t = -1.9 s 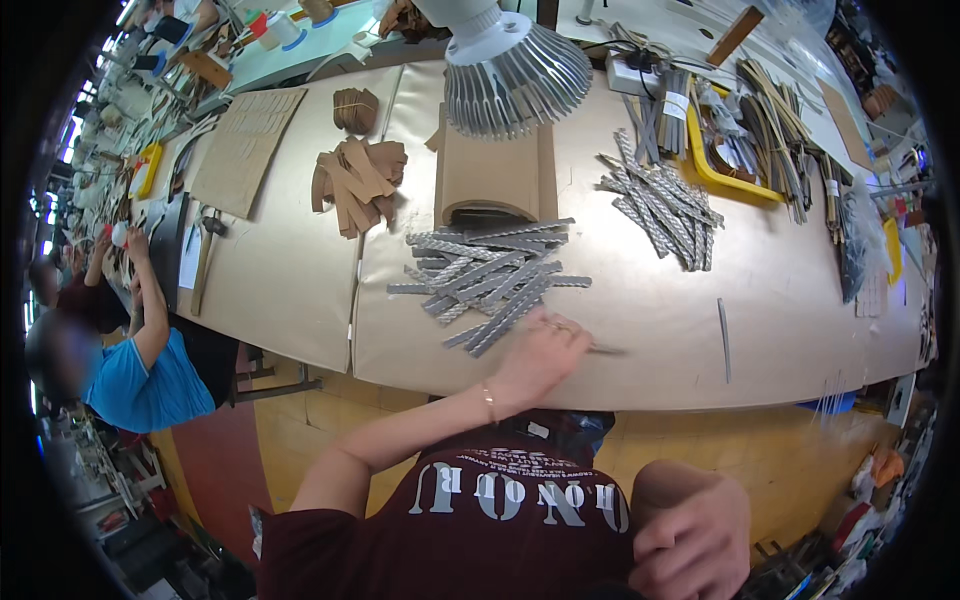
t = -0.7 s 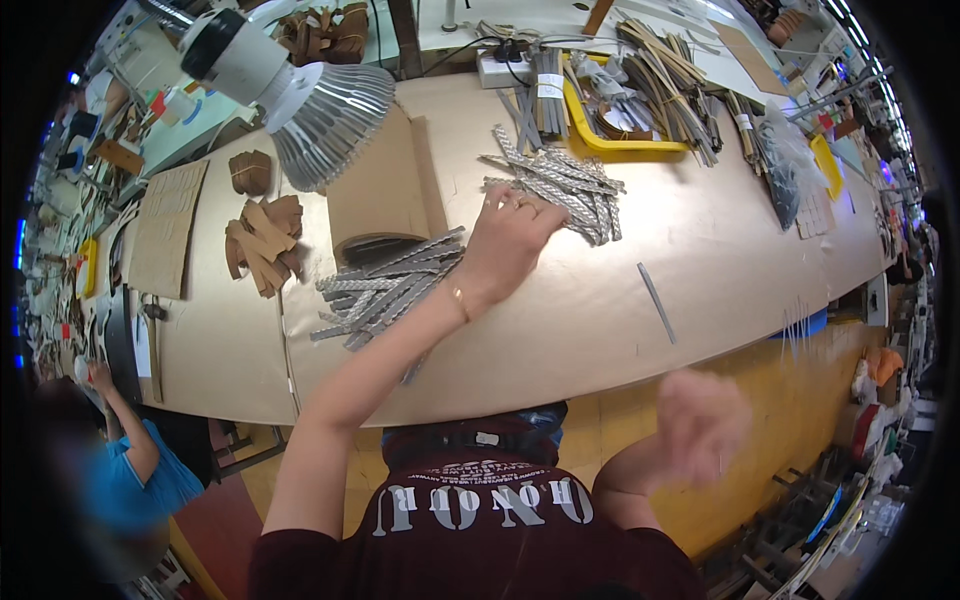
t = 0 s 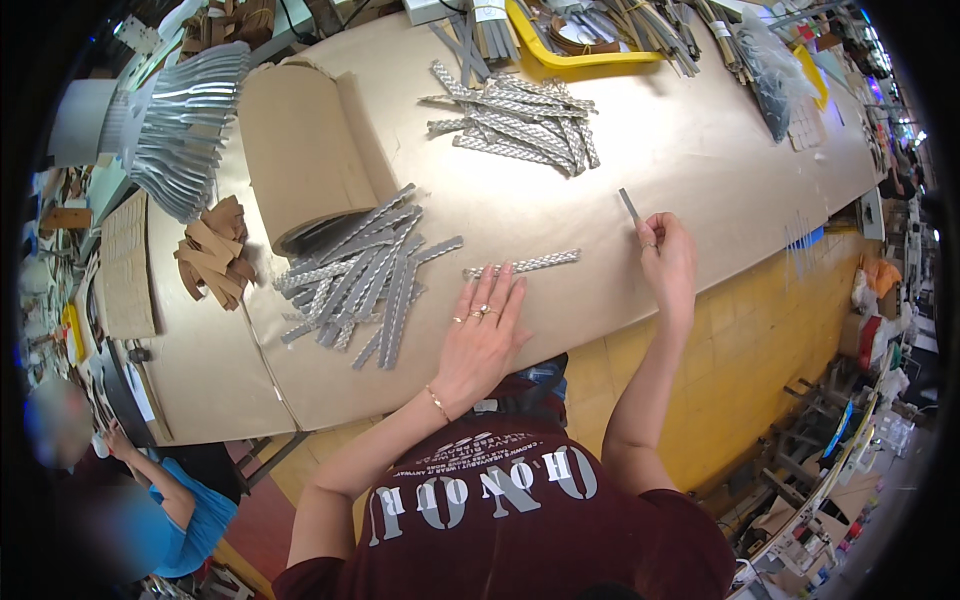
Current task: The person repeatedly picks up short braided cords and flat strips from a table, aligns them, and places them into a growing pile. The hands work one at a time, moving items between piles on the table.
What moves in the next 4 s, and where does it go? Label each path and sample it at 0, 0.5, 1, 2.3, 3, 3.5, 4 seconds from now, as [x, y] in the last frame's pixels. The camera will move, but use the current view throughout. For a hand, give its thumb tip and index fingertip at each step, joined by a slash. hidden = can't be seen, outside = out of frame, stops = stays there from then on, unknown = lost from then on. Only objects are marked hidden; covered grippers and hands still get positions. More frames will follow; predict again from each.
flat gray strip: [641, 225] [534, 311] [503, 337] [523, 269] stops
left hand: [521, 330]/[522, 283] [503, 324]/[498, 304] [492, 350]/[500, 342] [479, 316]/[477, 284] stops
right hand: [638, 226]/[646, 232] [542, 314]/[537, 303] [539, 342]/[508, 329] [500, 272]/[516, 275] [499, 272]/[514, 274] [527, 268]/[542, 271] [525, 267]/[540, 272]

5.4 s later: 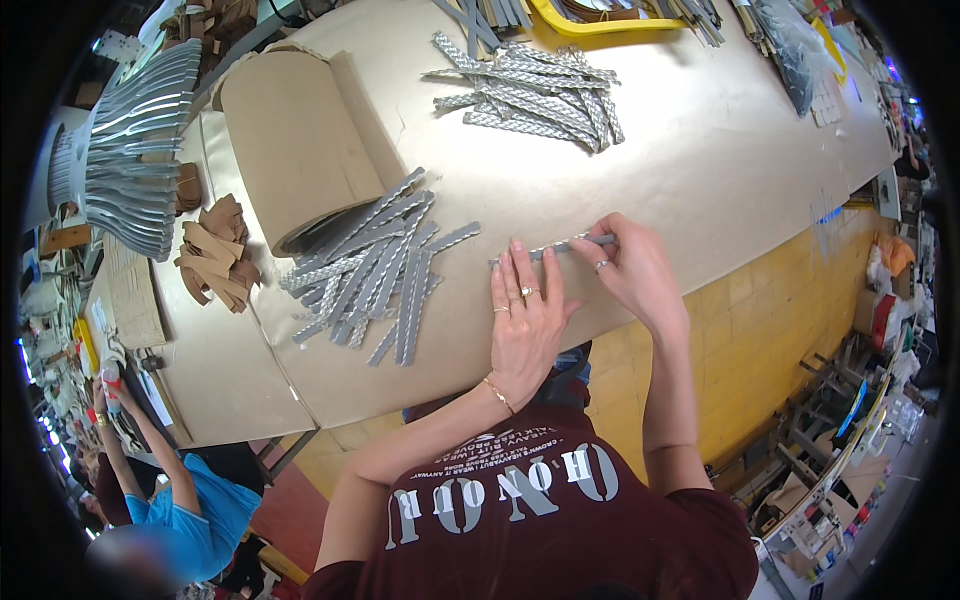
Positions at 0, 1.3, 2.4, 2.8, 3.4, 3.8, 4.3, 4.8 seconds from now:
silver braided cord: [549, 247] [548, 248] [544, 251] [543, 248] [544, 251] [559, 244] [522, 273] hidden
flat gray strip: [550, 250] [548, 251] [544, 254] [542, 253] [544, 254] [558, 247] [523, 273] hidden
right hand: [584, 242]/[593, 242] [594, 233]/[603, 234] [597, 227]/[606, 234] [605, 226]/[622, 220] [617, 259]/[602, 226] [616, 259]/[608, 225] [596, 167]/[601, 145] [588, 180]/[588, 164]

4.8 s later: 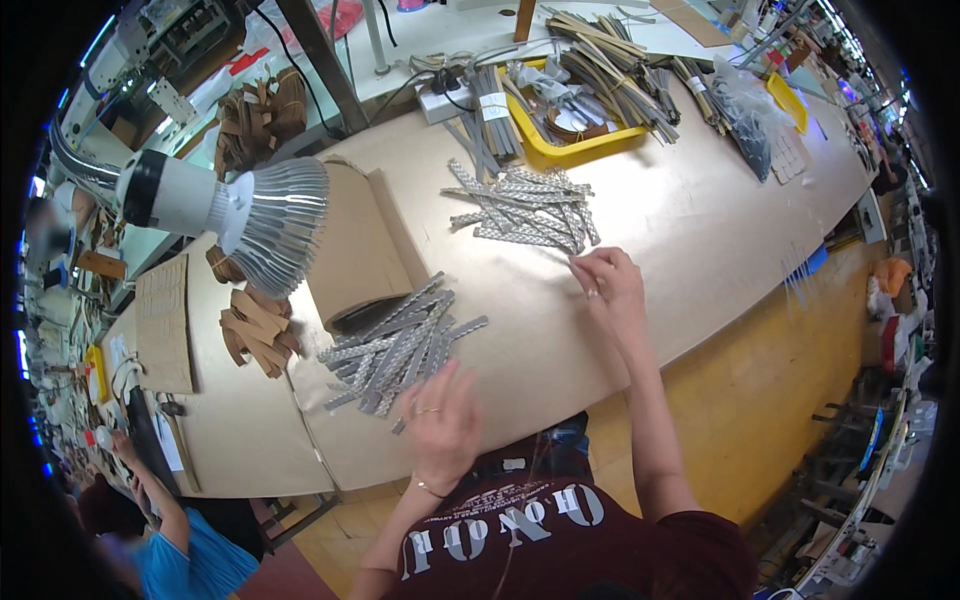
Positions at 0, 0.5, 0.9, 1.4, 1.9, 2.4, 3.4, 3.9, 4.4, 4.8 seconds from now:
silver braided cord: [552, 242] [555, 293] [561, 356] [563, 380] [556, 371] stops
flat gray strip: hidden hidden hidden hidden hidden [795, 258] [682, 277] [692, 278] stops
flat gray strip: hidden hidden hidden hidden hidden [798, 256] [686, 262] stops
flat gray strip: hidden hidden hidden hidden hidden hidden hidden hidden [785, 279] [708, 310]
left hand: [472, 401]/[466, 370] [557, 348]/[548, 294] [545, 402]/[538, 349] [536, 416]/[530, 372] [530, 417]/[528, 373] [532, 416]/[528, 374] [538, 415]/[534, 373] [538, 416]/[535, 373] [540, 417]/[537, 374] [546, 406]/[536, 358]
right hand: [574, 277]/[573, 264] [684, 308]/[693, 293] [777, 300]/[781, 302] [803, 308]/[779, 313] [799, 290]/[790, 296] [799, 245]/[802, 249] [689, 256]/[716, 247] [768, 265]/[780, 268] [790, 281]/[790, 293] [699, 293]/[702, 296]

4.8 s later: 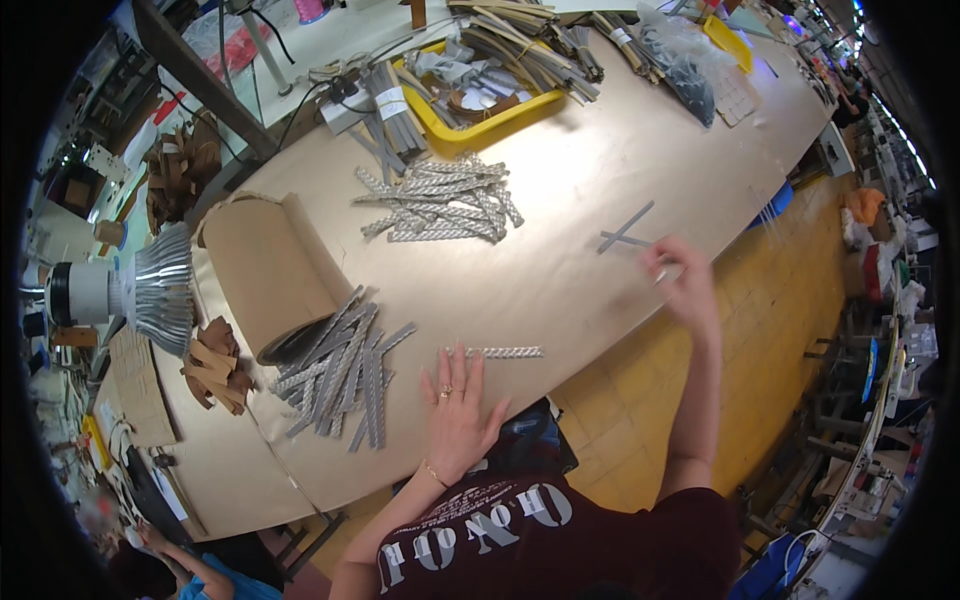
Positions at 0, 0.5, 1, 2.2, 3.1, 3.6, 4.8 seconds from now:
flat gray strip: [660, 274] [488, 376] [474, 379] [493, 357] [496, 358] stops
left hand: [501, 400]/[479, 355] [467, 398]/[471, 390] [463, 387]/[460, 371] [459, 378]/[450, 349] [457, 383]/[446, 354] [488, 397]/[469, 352] [507, 400]/[507, 354]
right hand: [647, 258]/[651, 260] [510, 380]/[521, 353] [481, 378]/[488, 372] [468, 350]/[481, 354] [493, 352]/[509, 356] [490, 353]/[507, 357] [533, 355]/[549, 362]

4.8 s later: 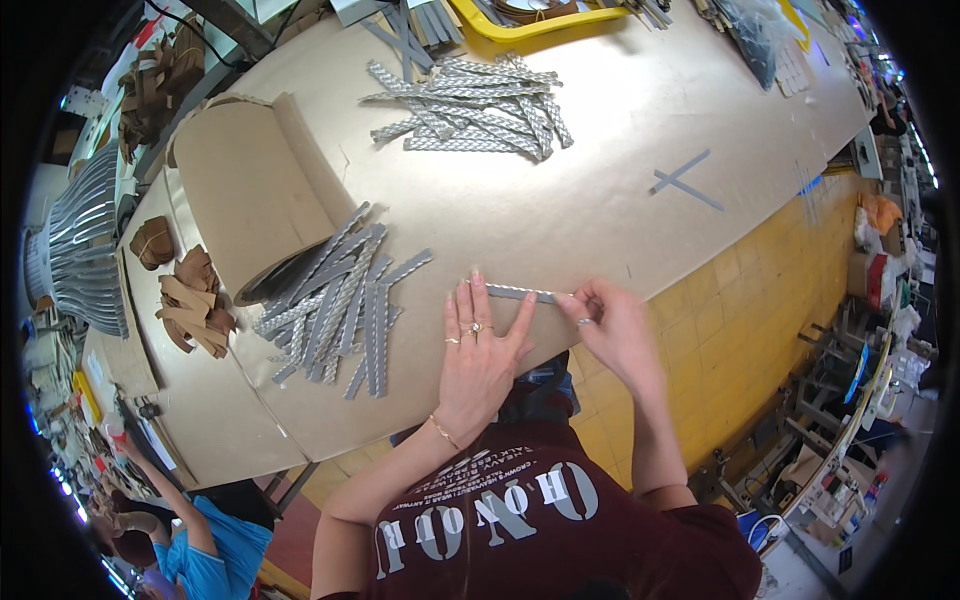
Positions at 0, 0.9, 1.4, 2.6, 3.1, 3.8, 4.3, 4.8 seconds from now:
silver braided cord: [525, 292] [515, 296] [513, 291] [318, 305] stops
silver braided cord: hidden hidden hidden [530, 171] [534, 268] [504, 291] [496, 289] [497, 289]
left hand: [524, 343]/[532, 292] [519, 351]/[546, 300] [520, 345]/[552, 295] [413, 366]/[389, 333] [548, 346]/[529, 284] [533, 342]/[509, 285] [522, 343]/[505, 294] [515, 352]/[514, 315]
right hand: [562, 297]/[577, 307] [577, 303]/[585, 311] [576, 299]/[589, 306] [562, 205]/[562, 203] [661, 214]/[663, 189] [678, 185]/[685, 172] [677, 184]/[683, 182] [653, 180]/[656, 172]

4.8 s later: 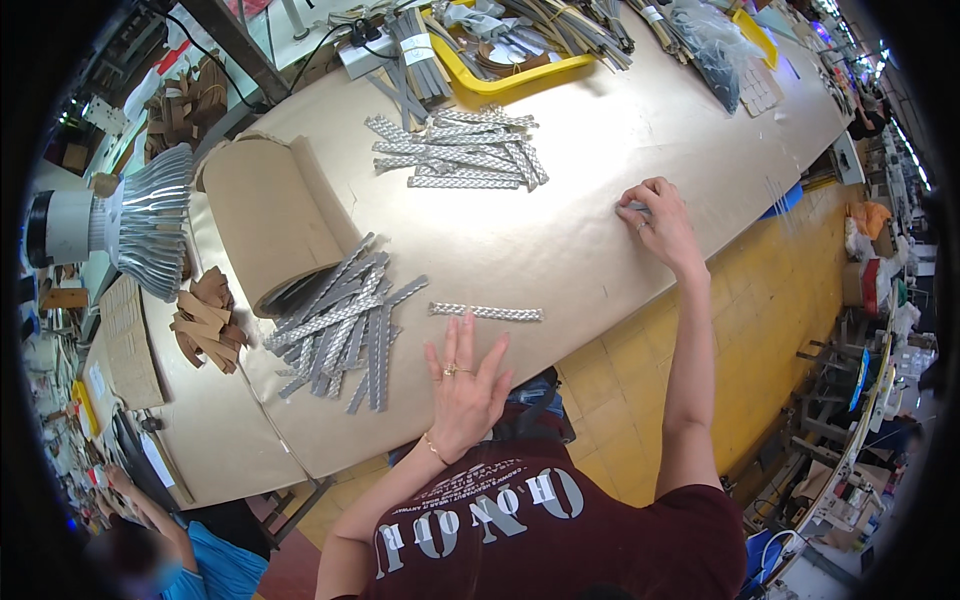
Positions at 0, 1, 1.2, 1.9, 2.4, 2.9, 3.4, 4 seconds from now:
flat gray strip: [645, 210] [587, 278] [605, 291] [582, 304] stops
flat gray strip: [642, 207] [479, 330] [457, 332] [484, 332] [474, 315] [475, 314] stops
left hand: [505, 372]/[503, 336] [502, 329]/[513, 307] [443, 307]/[471, 294] [474, 362]/[463, 334] [463, 350]/[441, 314] stops
right hand: [626, 209]/[629, 202] [604, 278]/[596, 260] [629, 257]/[634, 219] [496, 330]/[503, 327] [469, 306]/[481, 309] [469, 306]/[482, 310] [491, 311]/[508, 316] [494, 312]/[508, 319]

